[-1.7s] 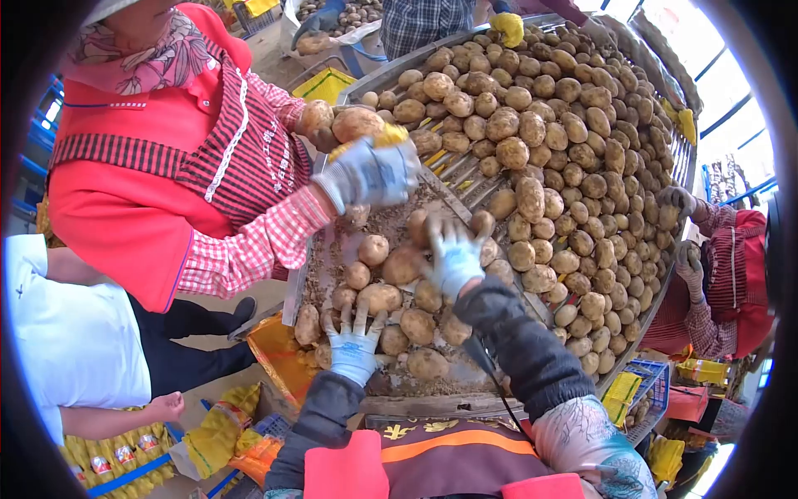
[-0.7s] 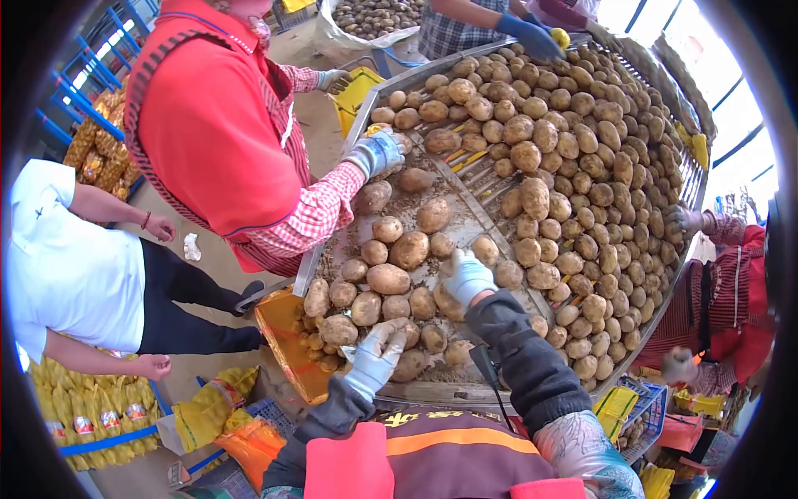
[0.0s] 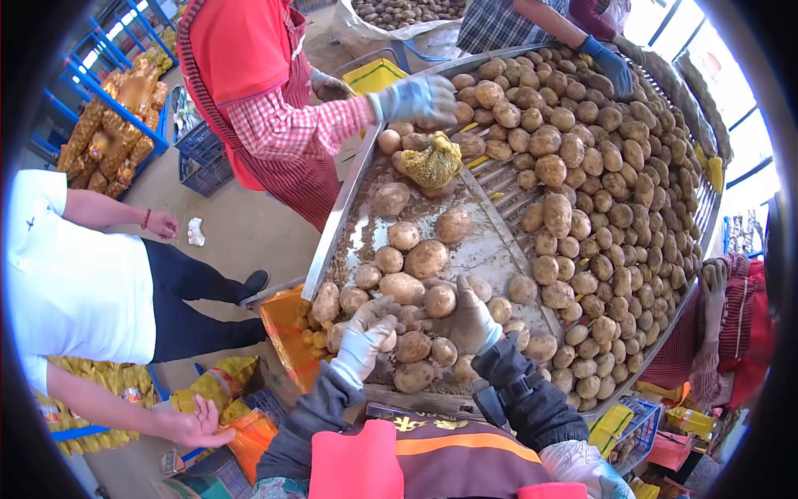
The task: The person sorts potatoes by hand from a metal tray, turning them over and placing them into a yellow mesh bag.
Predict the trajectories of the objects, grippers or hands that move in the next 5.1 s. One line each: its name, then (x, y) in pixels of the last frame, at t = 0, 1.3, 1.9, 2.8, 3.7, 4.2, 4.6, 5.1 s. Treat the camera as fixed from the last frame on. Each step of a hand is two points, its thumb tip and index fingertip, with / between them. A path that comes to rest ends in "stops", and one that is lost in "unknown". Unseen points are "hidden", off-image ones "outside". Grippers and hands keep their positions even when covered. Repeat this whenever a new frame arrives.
small round potato: (440, 301) (436, 402) (490, 373) hidden hidden hidden hidden hidden
left hand: (392, 319)/(391, 303) (435, 361)/(466, 382) (475, 336)/(501, 351) (524, 440)/(534, 427) (482, 432)/(489, 425) (535, 479)/(537, 472) (528, 479)/(527, 472) (517, 463)/(511, 457)
right hand: (463, 274)/(426, 283) (465, 370)/(460, 340) (520, 346)/(519, 334) (596, 466)/(594, 464) (550, 458)/(559, 454) (579, 467)/(582, 466) (603, 448)/(606, 457) (608, 421)/(606, 435)

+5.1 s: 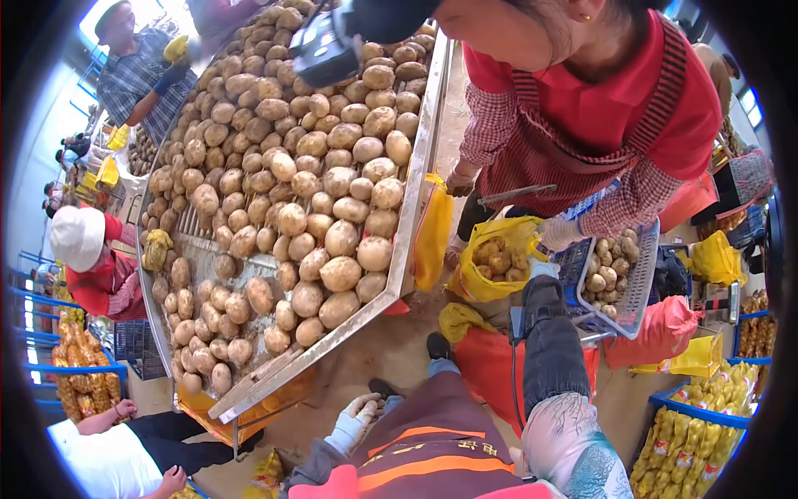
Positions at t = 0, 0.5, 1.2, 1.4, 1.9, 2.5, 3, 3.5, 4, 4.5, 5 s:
yellow mesh bag of potatoes: (499, 262) (502, 266) (460, 286) (461, 293) (465, 310) (371, 411) (319, 482) (285, 492) (252, 472) (233, 456) (207, 463)
left hand: (373, 401)/(378, 396) (387, 381)/(390, 376) (446, 298)/(408, 289) (441, 299)/(414, 293) (416, 325)/(423, 325) (364, 467)/(365, 464) outside outside outside (226, 480)/(224, 478) (203, 481)/(200, 477)
right hand: (527, 255)/(553, 266) (540, 263)/(534, 260) (520, 264)/(511, 261) (510, 264)/(505, 267) (503, 309)/(504, 307) (413, 389)/(414, 390) (312, 462)/(317, 466) (269, 478)/(277, 476) (250, 453)/(258, 454) (241, 442)/(244, 442) (214, 466)/(219, 468)

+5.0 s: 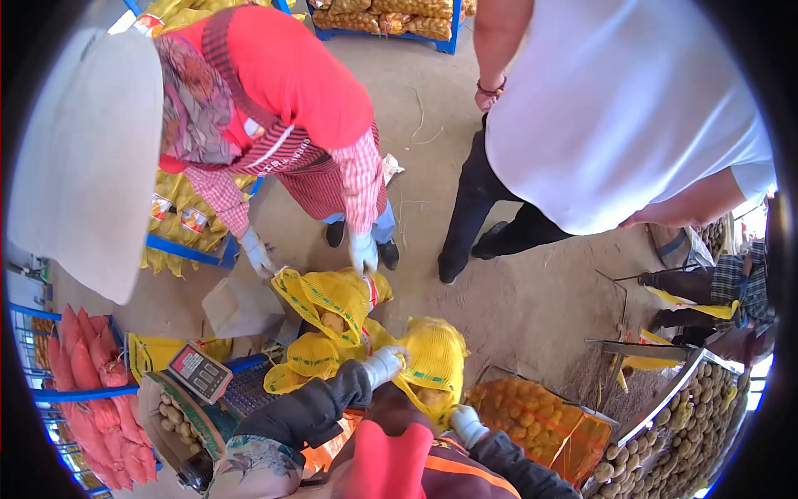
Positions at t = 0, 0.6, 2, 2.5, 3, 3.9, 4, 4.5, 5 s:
yellow mesh bag of potatoes: (430, 362) (361, 343) stops
large oblong potato: hidden hidden hidden hidden hidden (650, 476) (644, 483) outside outside
left hand: (398, 366)/(407, 364) (339, 334)/(343, 332) outside/(529, 494) (584, 494)/(604, 478) outside/(613, 485) (594, 492)/(615, 482) (596, 494)/(616, 483) outside/(639, 498) outside
right hand: (449, 409)/(441, 410) (444, 380)/(442, 379) outside outside outside (640, 481)/(656, 471) (639, 486)/(652, 475) outside outside/(638, 495)

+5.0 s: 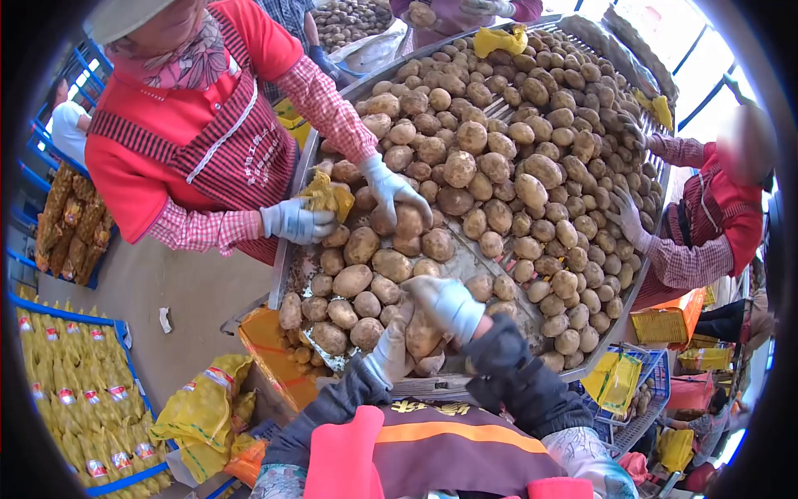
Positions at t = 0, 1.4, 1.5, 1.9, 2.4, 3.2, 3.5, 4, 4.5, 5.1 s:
large oblong potato: (423, 331) (414, 321) (416, 324) (426, 325) (435, 334) (417, 332) (431, 337) (461, 347) (469, 360) (479, 356)
left hand: (394, 308)/(426, 310) (389, 298)/(425, 297) (388, 297)/(426, 299) (405, 304)/(423, 296) (424, 321)/(444, 308) (402, 309)/(431, 314) (414, 304)/(440, 309) (452, 323)/(464, 316) (468, 343)/(461, 326) (480, 341)/(479, 324)
right hand: (413, 300)/(410, 287) (435, 312)/(447, 302) (422, 322)/(431, 307) (414, 334)/(427, 290) (467, 282)/(449, 279) (453, 297)/(433, 292) (420, 347)/(431, 303) (482, 335)/(480, 307) (487, 364)/(488, 338) (491, 360)/(499, 333)

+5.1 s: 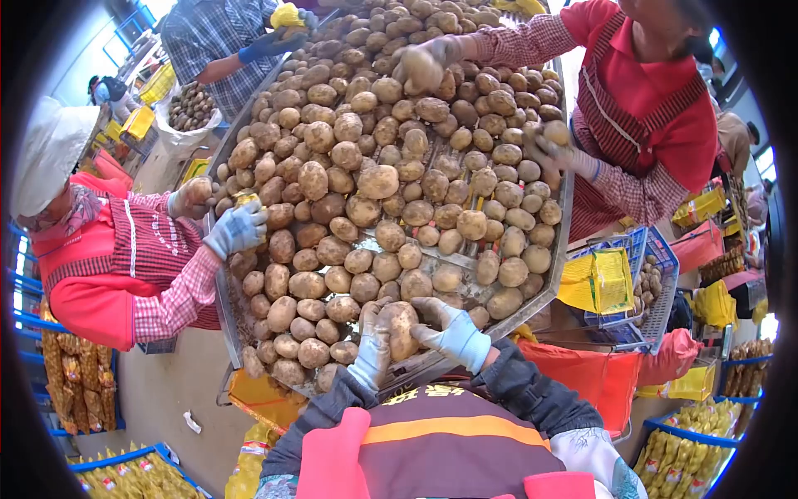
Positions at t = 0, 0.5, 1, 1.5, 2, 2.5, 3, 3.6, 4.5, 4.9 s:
large oblong potato: (400, 331) (423, 330) (613, 285) hidden hidden hidden hidden hidden hidden hidden
round brown potato: hidden hidden hidden hidden (395, 306) (635, 308) hidden hidden hidden hidden
oval tan potato: hidden hidden hidden hidden hidden hidden (505, 272) (493, 274) (399, 329) (394, 330)
left hand: (387, 316)/(389, 300) (415, 310)/(413, 294) (455, 361)/(463, 347) (371, 363)/(378, 351) (378, 336)/(376, 315) (465, 342)/(471, 331) (423, 362)/(429, 350) (374, 335)/(383, 329) (378, 298)/(409, 297) (375, 299)/(400, 297)
right hand: (412, 329)/(414, 299) (439, 325)/(434, 299) (554, 300)/(569, 281) (398, 294)/(381, 282) (384, 329)/(385, 292) (643, 315)/(641, 304) (445, 304)/(443, 273) (491, 289)/(507, 259) (386, 297)/(378, 289) (384, 304)/(383, 285)

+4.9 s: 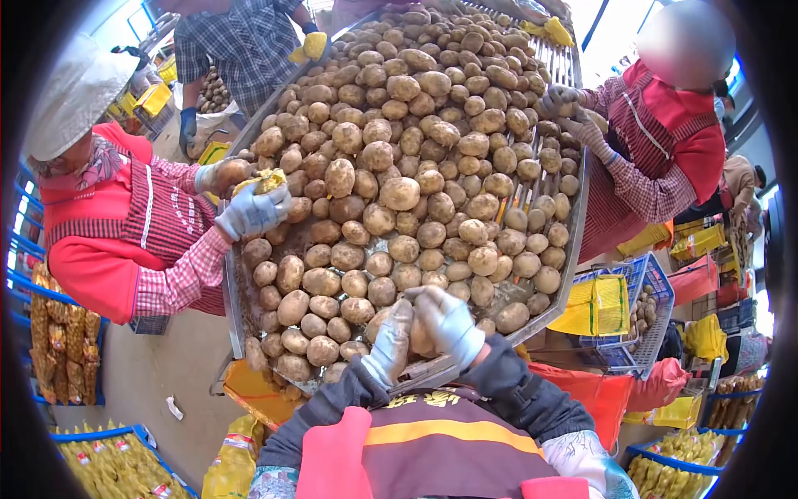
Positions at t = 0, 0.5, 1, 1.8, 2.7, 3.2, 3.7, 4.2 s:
oval tan potato: (421, 334) (424, 322) (430, 326) (612, 304) hidden hidden hidden hidden
plump pinkish-brown potato: hidden hidden hidden hidden (418, 310) (423, 304) (412, 330) (406, 334)
left hand: (400, 303)/(423, 303) (414, 307)/(428, 304) (448, 331)/(422, 290) (480, 348)/(487, 343) (374, 358)/(378, 351) (379, 318)/(385, 316) (390, 302)/(425, 307) (393, 308)/(419, 304)
right hand: (411, 308)/(410, 290) (444, 295)/(428, 287) (448, 305)/(425, 303) (615, 315)/(594, 304) (428, 310)/(423, 290) (427, 322)/(421, 290) (429, 301)/(429, 289) (415, 314)/(412, 283)

